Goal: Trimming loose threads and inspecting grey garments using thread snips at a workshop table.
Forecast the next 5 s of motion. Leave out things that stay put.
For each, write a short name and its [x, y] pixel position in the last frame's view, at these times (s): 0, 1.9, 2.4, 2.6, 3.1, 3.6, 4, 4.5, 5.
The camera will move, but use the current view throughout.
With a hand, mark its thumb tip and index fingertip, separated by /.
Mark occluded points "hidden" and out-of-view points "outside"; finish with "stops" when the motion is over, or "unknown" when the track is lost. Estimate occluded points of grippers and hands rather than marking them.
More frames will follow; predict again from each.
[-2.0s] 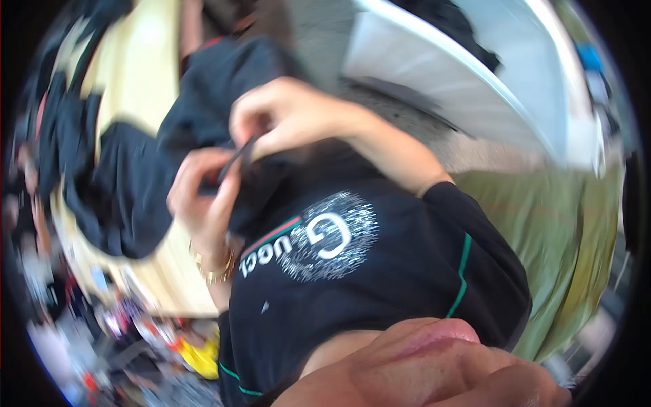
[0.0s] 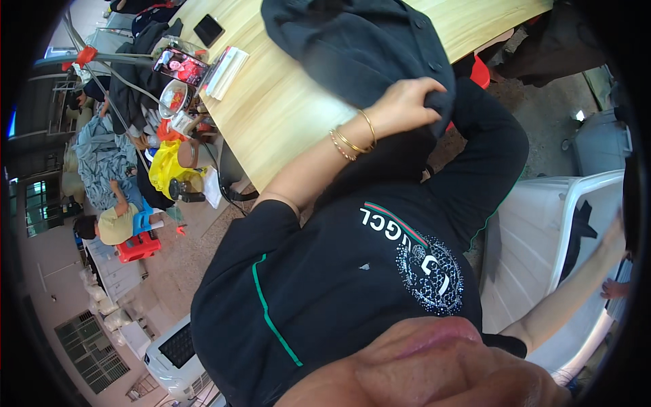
dark grey buttoned knit cardigan: [366, 51] [441, 138] [442, 145] [438, 145] [429, 150] [428, 142] [425, 121] [418, 91] [428, 75]
left hand: [434, 117]/[438, 94] [369, 16]/[375, 9] [367, 10]/[364, 6] [363, 7]/[361, 3] [356, 5]/outside [354, 6]/outside [376, 17]/[373, 11] [381, 17]/[368, 4] [212, 36]/[218, 31]
right hand: [623, 177]/[623, 163] [509, 169]/[507, 151] [507, 169]/[502, 159] [504, 166]/[499, 159] [503, 152]/[497, 153] [520, 166]/[509, 165] [470, 109]/[477, 94] [465, 67]/[459, 59] [570, 138]/[564, 119]

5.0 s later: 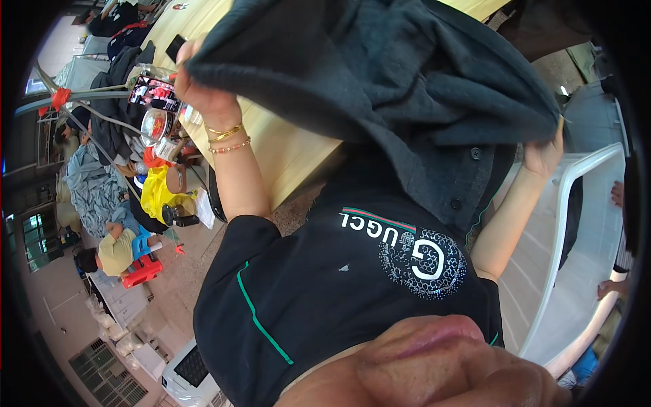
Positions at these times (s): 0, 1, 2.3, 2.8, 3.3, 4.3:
dark grey buttoned knit cardigan: [407, 81] [424, 103] [405, 94] [391, 75] [382, 74] [383, 77]
left hand: [179, 65]/[185, 59] [391, 72]/[390, 70] outside [491, 120]/[483, 110] [476, 112]/[477, 101] [467, 127]/[473, 110]
right hand: [560, 125]/[552, 107] [583, 176]/[580, 152] [575, 146]/[578, 141] [470, 131]/[458, 118] [487, 124]/[483, 109] [486, 122]/[489, 100]

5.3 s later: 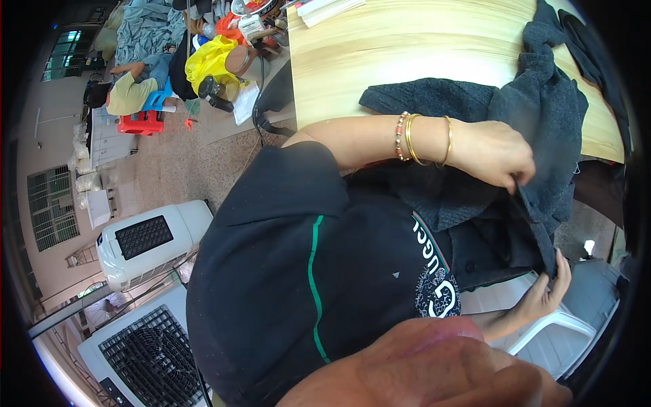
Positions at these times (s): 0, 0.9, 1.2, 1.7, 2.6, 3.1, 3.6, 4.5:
dark grey buttoned knit cardigan: [519, 127] [547, 136] [540, 150] [557, 167] [489, 229] [526, 148] [524, 166] [523, 148]
left hand: [508, 191]/[513, 181] [541, 225]/[544, 205] [539, 223]/[538, 221] [516, 211]/[528, 205] [520, 220]/[535, 224] [542, 212]/[551, 215] [498, 175]/[500, 166] [535, 246]/[538, 230]
right hand: [551, 267]/[559, 253] [547, 280]/[558, 281] [526, 248]/[536, 240] [519, 229]/[532, 222] [521, 240]/[539, 232] [540, 254]/[550, 241] [557, 282]/[565, 272] [522, 249]/[530, 245]

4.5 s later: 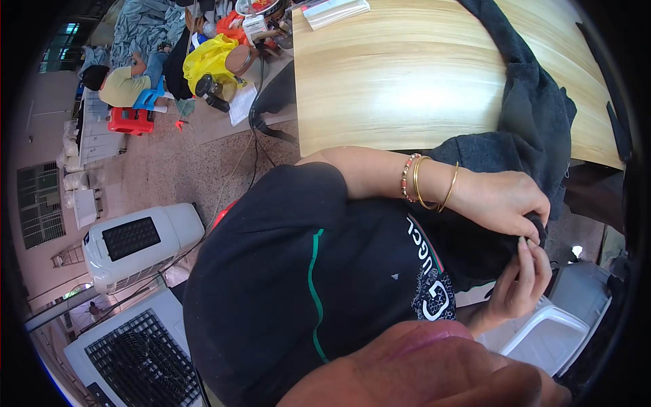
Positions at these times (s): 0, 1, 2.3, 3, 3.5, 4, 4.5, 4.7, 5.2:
dark grey buttoned knit cardigan: [519, 153] [518, 154] [521, 143] [509, 177] [514, 150] [511, 160] [522, 159] [527, 171] [520, 176]
left hand: [532, 242]/[533, 228] [508, 238]/[521, 235] [524, 203]/[530, 200] [471, 167]/[471, 163] [522, 245]/[528, 233] [510, 252]/[512, 244] [499, 254]/[510, 238] [491, 249]/[505, 237] [490, 236]/[504, 230]
right hand: [518, 247]/[526, 242] [515, 240]/[540, 229] [500, 251]/[512, 242] [530, 284]/[536, 275] [501, 267]/[507, 262] [503, 259]/[513, 253] [502, 254]/[517, 257] [494, 261]/[509, 252] [492, 245]/[509, 242]

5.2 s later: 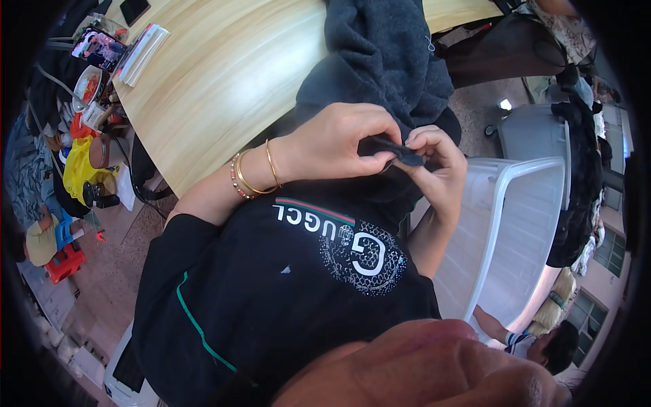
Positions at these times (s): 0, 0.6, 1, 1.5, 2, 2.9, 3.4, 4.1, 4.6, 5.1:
dark grey buttoned knit cardigan: [376, 81] [374, 133] [374, 113] [405, 113] [469, 184] hidden hidden hidden hidden hidden
dark grey buttoned knit cardigan: hidden hidden hidden hidden [518, 28] [518, 28] [518, 28] outside outside [369, 46]
left hand: [383, 156]/[392, 141] [411, 126]/[418, 109] [382, 93]/[372, 84] [431, 256]/[436, 240] [399, 273]/[429, 276] [368, 18]/[371, 1] outside outside [328, 36]/[320, 35] [318, 57]/[325, 54]
right hand: [394, 160]/[409, 147] [409, 197]/[403, 183] [412, 146]/[415, 120] [399, 177]/[420, 137] [527, 251]/[535, 231] [468, 156]/[496, 155] [424, 136]/[440, 121] [420, 137]/[427, 123] [422, 131]/[429, 117] [391, 113]/[408, 85]

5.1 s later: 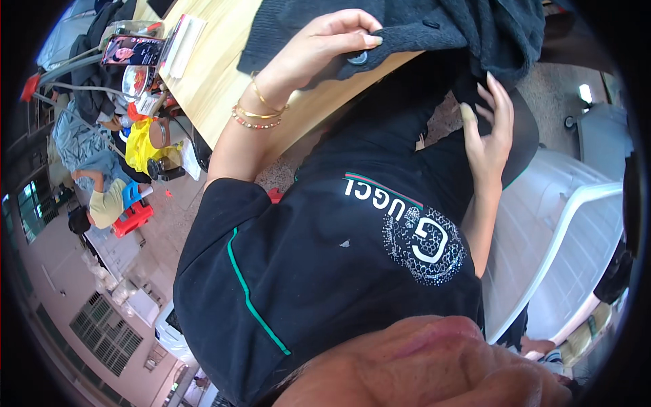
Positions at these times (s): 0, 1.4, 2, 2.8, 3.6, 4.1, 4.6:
dark grey buttoned knit cardigan: [437, 25] [355, 69] [341, 50] [343, 73] [336, 73] [287, 71] [359, 86]
metal thread snips: hidden hidden hidden hidden hidden [419, 96] [435, 101]
left hand: [375, 42]/[383, 36] [363, 63]/[369, 66] [208, 18]/[203, 12] [172, 47]/[167, 41] [229, 15]/outside [375, 69]/[386, 45] [380, 85]/[387, 87]
right hand: [465, 106]/[486, 75] [441, 23]/[434, 6] [470, 43]/[466, 25] [465, 35]/[465, 20] [442, 66]/[438, 46] [428, 79]/[410, 64] [456, 131]/[469, 97]

